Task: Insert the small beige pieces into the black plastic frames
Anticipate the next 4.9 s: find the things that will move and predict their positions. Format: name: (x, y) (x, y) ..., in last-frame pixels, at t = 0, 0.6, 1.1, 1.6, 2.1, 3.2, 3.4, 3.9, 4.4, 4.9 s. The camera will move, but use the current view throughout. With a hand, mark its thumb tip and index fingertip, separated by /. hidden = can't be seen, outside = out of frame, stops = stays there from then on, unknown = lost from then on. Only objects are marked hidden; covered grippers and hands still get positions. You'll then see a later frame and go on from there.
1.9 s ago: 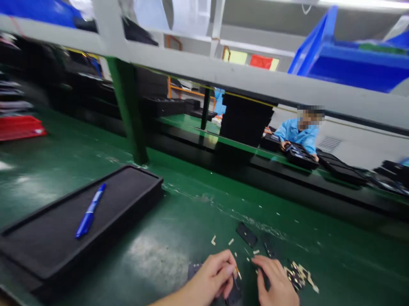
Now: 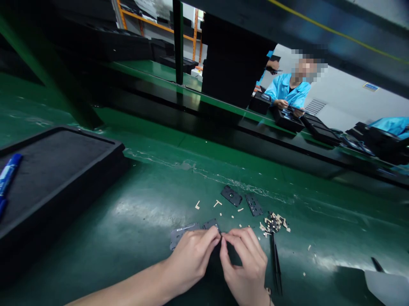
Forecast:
black plastic frame: (212, 226) (214, 236) (216, 245) (217, 222) (220, 256) (214, 245) stops
small beige piece: (221, 235) (221, 245) (246, 222) (243, 224) (234, 240) (224, 235) stops
left hand: (216, 239)/(217, 251) (223, 234)/(219, 249) (209, 248)/(230, 238) (218, 220)/(220, 225) (224, 234)/(235, 253) (217, 248)/(215, 247) stops
right hand: (229, 241)/(223, 241) (231, 246)/(223, 248) (246, 225)/(247, 226) (243, 224)/(243, 227) (235, 238)/(243, 212) (227, 236)/(229, 239) stops

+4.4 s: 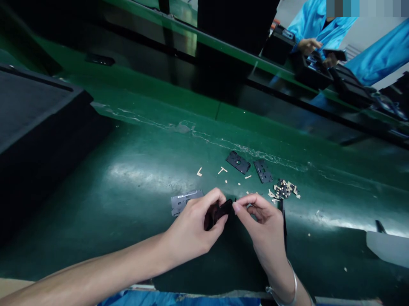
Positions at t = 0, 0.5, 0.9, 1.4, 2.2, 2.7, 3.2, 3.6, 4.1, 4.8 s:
black plastic frame: (220, 212) (220, 212) (220, 212) (220, 212) (225, 215) (225, 217) (227, 218) (228, 221) (230, 223) (228, 215)
small beige piece: (233, 203) (233, 203) (232, 202) (232, 201) (235, 198) (236, 200) (238, 201) (239, 203) (245, 204) (233, 214)
left hand: (224, 215)/(222, 216) (224, 216)/(223, 216) (222, 217)/(222, 215) (222, 214)/(222, 214) (232, 214)/(223, 208) (230, 215)/(224, 211) (234, 217)/(228, 209) (236, 221)/(227, 212) (237, 220)/(234, 207) (237, 233)/(245, 190)
right hand: (235, 205)/(236, 210) (235, 204)/(235, 209) (234, 204)/(235, 209) (234, 203)/(233, 207) (239, 199)/(238, 202) (236, 202)/(237, 207) (244, 200)/(239, 206) (238, 205)/(239, 211) (247, 205)/(243, 213) (231, 216)/(234, 217)

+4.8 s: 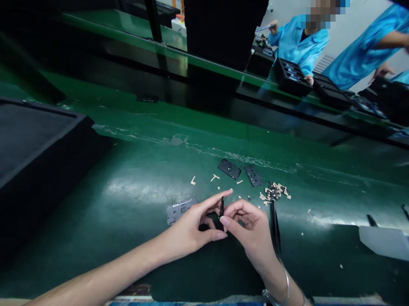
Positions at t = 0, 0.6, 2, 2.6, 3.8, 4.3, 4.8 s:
black plastic frame: (219, 218) (215, 211) (213, 209) (211, 210) (215, 219) (213, 217) (215, 227)
black tweezers: (275, 228) (275, 228) (275, 228) (275, 228) (275, 228) (275, 228) (289, 216)
small beige piece: (222, 216) (222, 218) (223, 212) hidden hidden (216, 197) (222, 205)
left hand: (227, 234)/(233, 193) (216, 220)/(231, 189) (203, 213)/(222, 186) (207, 218)/(216, 183) (216, 224)/(230, 192) (212, 210)/(234, 191) (216, 218)/(238, 204)
right hand: (220, 218)/(223, 219) (219, 222)/(224, 221) (222, 211)/(229, 216) (225, 201)/(225, 209) (228, 211)/(230, 219) (272, 208)/(274, 208) (287, 217)/(292, 214)

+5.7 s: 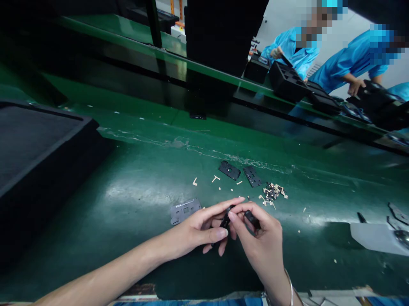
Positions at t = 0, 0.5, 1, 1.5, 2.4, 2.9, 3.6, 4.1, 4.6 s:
black plastic frame: (224, 223) (225, 219) (207, 216) (202, 220) (201, 225) (202, 221) (213, 223) (221, 223) (225, 157)
black tweezers: (251, 219) (244, 218) (276, 213) (272, 240) (266, 223) (274, 223) (243, 204) (249, 204) (283, 194)
small beige piece: hidden hidden (222, 201) (223, 211) hidden hidden hidden hidden hidden
left hand: (232, 230)/(243, 199) (231, 226)/(239, 197) (223, 208)/(233, 212) (225, 213)/(234, 219) (226, 219)/(231, 228) (225, 211)/(222, 226) (228, 217)/(231, 234) (231, 219)/(232, 229) (217, 161)/(216, 158)
right hand: (231, 214)/(231, 218) (235, 217)/(231, 215) (276, 203)/(262, 213) (241, 227)/(245, 228) (237, 218)/(242, 219) (257, 211)/(252, 213) (227, 208)/(230, 211) (234, 205)/(238, 209) (267, 193)/(268, 187)

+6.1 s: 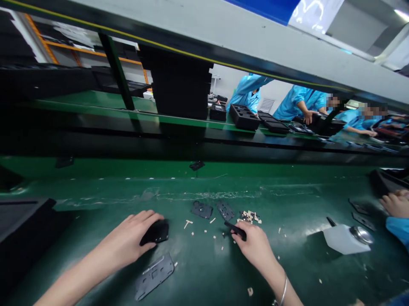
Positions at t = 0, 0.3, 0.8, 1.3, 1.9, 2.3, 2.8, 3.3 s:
black plastic frame: (155, 232) (149, 238) (140, 236) (129, 235) stops
black tweezers: (236, 229) (221, 226) (213, 234) (213, 245) (216, 240) (207, 254) (200, 260) (209, 245)
small beige piece: hidden hidden hidden (194, 251) (195, 244) (194, 241) (194, 243) (193, 238)
left hand: (154, 239)/(164, 223) (167, 202)/(172, 199) (132, 240)/(155, 222) (195, 243)/(193, 262) (193, 242)/(193, 252) (191, 241)/(194, 251) (190, 244)/(192, 255) (192, 237)/(193, 248)
right hand: (239, 233)/(235, 235) (229, 233)/(227, 231) (208, 233)/(210, 235) (192, 253)/(200, 251) (198, 240)/(201, 244) (202, 245)/(194, 244) (202, 249)/(194, 248) (198, 243)/(194, 242)

